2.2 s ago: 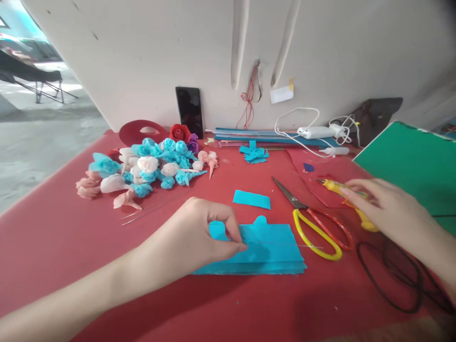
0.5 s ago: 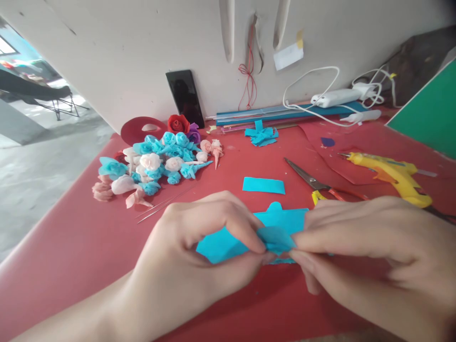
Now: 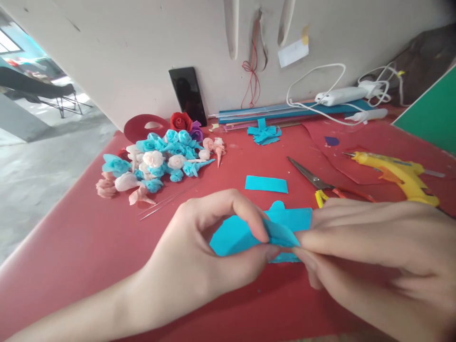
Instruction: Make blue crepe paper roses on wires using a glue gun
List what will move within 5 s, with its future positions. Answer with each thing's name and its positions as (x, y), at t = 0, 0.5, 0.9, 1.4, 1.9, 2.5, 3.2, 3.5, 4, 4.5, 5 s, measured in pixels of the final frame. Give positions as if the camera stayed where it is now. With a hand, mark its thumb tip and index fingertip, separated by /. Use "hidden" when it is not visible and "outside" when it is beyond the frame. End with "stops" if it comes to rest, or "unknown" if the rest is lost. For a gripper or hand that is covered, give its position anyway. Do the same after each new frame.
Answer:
blue crepe paper rosebud on wire: (281, 235) (278, 232) (274, 232) (270, 234) (271, 229) (276, 228) (280, 193) (280, 188) (280, 195) (268, 205) (266, 222)
left hand: (267, 248)/(264, 252) (269, 241)/(257, 234) (267, 244)/(265, 223) (261, 240)/(268, 218) (259, 217)/(267, 215) (271, 239)/(279, 250) unknown
right hand: (305, 243)/(328, 291) (309, 241)/(313, 283) (305, 245)/(302, 272) (278, 264)/(271, 258) (296, 246)/(304, 273) (302, 236)/(317, 275) (313, 204)/(311, 240) (304, 198)/(298, 225) (304, 209)/(312, 251) (294, 217)/(294, 254) (290, 233)/(282, 271)

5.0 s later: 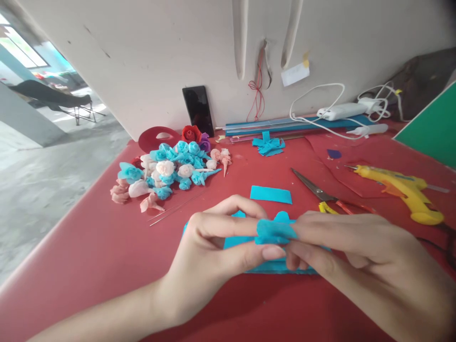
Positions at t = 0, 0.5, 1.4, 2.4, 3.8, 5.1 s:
blue crepe paper rosebud on wire: (274, 231) (272, 232) (267, 234) (265, 239) (269, 238) (272, 237)
left hand: (286, 249)/(297, 244) (282, 246)/(294, 238) (282, 246)/(286, 241) (284, 252)/(284, 248) (285, 256)/(292, 234) (284, 255)/(298, 245)
right hand: (295, 242)/(289, 276) (288, 241)/(281, 269) (285, 246)/(289, 285) (279, 249)/(284, 286) (289, 244)/(284, 247) (280, 244)/(289, 281)

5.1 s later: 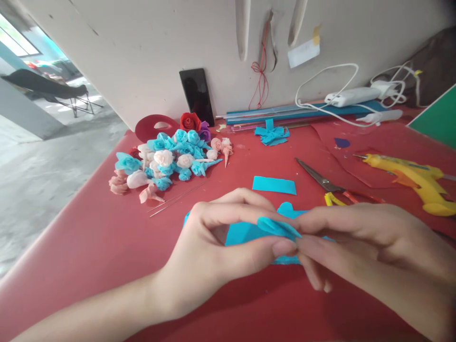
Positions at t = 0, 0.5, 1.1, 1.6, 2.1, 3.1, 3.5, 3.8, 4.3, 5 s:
blue crepe paper rosebud on wire: (278, 228) (275, 220) (272, 218) (271, 220) (279, 230) (284, 244) (283, 239) (280, 235) (278, 228) (277, 239)
left hand: (293, 248)/(310, 237) (288, 236)/(296, 234) (287, 233)/(293, 231) (283, 233)/(287, 230) (294, 245)/(299, 234) (295, 252)/(313, 254) (291, 246)/(310, 247) (291, 244)/(298, 244) (275, 229)/(287, 232) (260, 228)/(280, 233)
right hand: (288, 235)/(297, 274) (284, 236)/(296, 278) (281, 237)/(289, 272) (283, 239)/(281, 251) (297, 234)/(292, 252) (315, 242)/(338, 275) (310, 246)/(323, 272) (305, 236)/(301, 256) (304, 228)/(293, 245) (290, 221)/(268, 224)

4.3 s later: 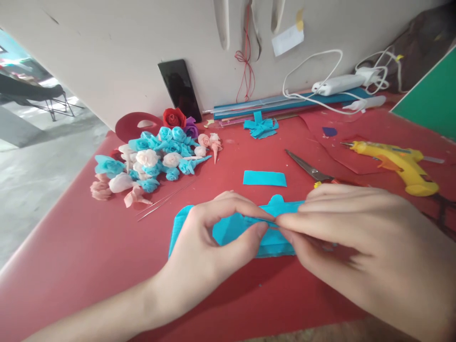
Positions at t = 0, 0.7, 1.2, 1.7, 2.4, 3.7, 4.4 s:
blue crepe paper rosebud on wire: (265, 222) (262, 235) (259, 232) (260, 220) (264, 217) (260, 214) (262, 227)
left hand: (262, 225)/(274, 226) (244, 225)/(263, 229) (252, 225)/(268, 229) (272, 229)/(276, 228) (274, 238)/(287, 227) (266, 238)/(280, 228) (270, 238)/(280, 227)
right hand: (290, 221)/(281, 238) (276, 215)/(253, 220) (273, 225)/(269, 238) (290, 220)/(281, 241) (280, 223)/(306, 269) (278, 225)/(278, 248) (278, 238)/(265, 229)

